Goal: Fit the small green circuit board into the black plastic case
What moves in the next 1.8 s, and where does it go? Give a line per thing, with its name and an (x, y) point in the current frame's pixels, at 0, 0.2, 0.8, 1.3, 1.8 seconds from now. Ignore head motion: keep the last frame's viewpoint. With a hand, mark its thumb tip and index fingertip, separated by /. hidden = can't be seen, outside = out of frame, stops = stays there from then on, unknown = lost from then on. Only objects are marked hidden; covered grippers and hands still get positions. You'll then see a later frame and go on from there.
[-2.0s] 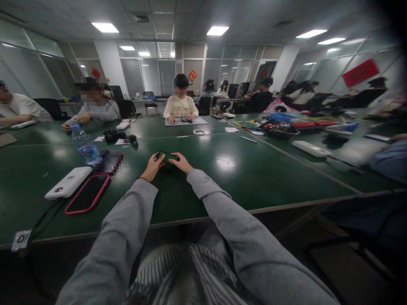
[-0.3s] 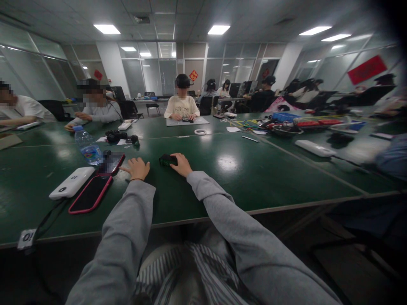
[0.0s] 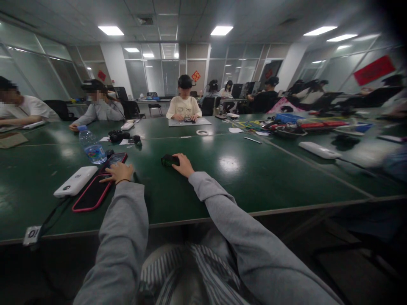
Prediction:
left hand: (131, 164)/(122, 164) (139, 162)/(131, 160) (152, 159)/(147, 158) (132, 161)/(123, 164) (132, 162)/(122, 163)

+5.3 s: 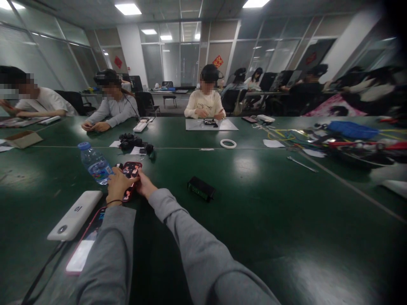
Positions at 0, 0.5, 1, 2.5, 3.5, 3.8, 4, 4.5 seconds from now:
smartphone in a red case: (130, 179) (127, 185) (125, 191) stops

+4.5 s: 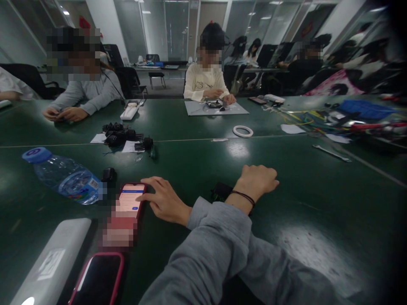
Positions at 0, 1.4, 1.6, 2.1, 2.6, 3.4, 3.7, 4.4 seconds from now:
black plastic case: (221, 191) (221, 191) (221, 191) (215, 191) (213, 190) (213, 189) (215, 180) (199, 172)
left hand: (281, 182)/(273, 181) (289, 183)/(280, 179) (262, 182)/(257, 176) (232, 188)/(229, 181) (188, 197)/(186, 187) (181, 192)/(182, 187) (233, 189)/(224, 177) (219, 184)/(212, 174)

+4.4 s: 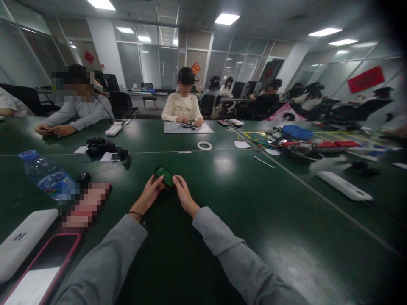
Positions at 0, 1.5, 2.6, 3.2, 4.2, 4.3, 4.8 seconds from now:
black plastic case: (165, 176) (168, 179) (167, 180) (179, 172) (185, 174) stops
left hand: (163, 177)/(162, 172) (162, 170)/(172, 173) (162, 172)/(170, 176) (151, 169)/(167, 169) stops
right hand: (175, 178)/(173, 175) (167, 187)/(170, 175) (166, 187)/(167, 177) (180, 178)/(181, 168) unknown

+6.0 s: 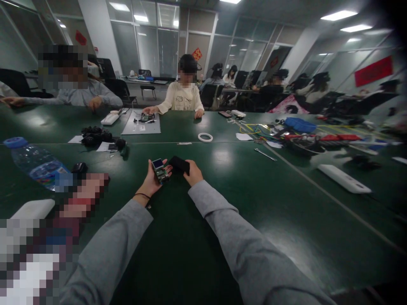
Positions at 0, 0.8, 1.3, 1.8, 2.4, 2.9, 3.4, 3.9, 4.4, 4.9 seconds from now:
black plastic case: (180, 165) (173, 172) (177, 167) (176, 166) (172, 168) (170, 168) (171, 169) stops
right hand: (186, 173)/(185, 161) (170, 183)/(174, 167) (176, 176)/(182, 161) (175, 176)/(181, 160) (172, 179)/(175, 162) (171, 180)/(172, 163) (172, 179)/(173, 164) (172, 179)/(172, 164) (166, 184)/(173, 164) (167, 185)/(175, 163)

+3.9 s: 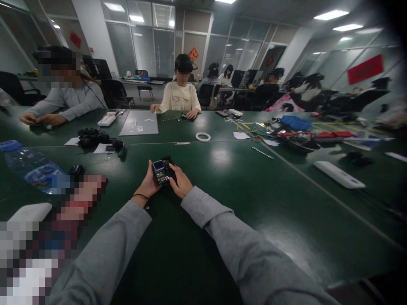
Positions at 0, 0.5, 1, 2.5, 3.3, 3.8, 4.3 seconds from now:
left hand: (152, 160)/(168, 163) (154, 160)/(169, 163) (156, 161)/(168, 164) (159, 166)/(155, 164) (157, 167)/(154, 167) (154, 168)/(155, 169) (156, 168)/(154, 173)
right hand: (170, 179)/(170, 165) (164, 184)/(171, 164) (165, 185)/(172, 163) (174, 178)/(174, 165) (172, 181)/(174, 164) (171, 183)/(169, 167) (176, 182)/(173, 166)

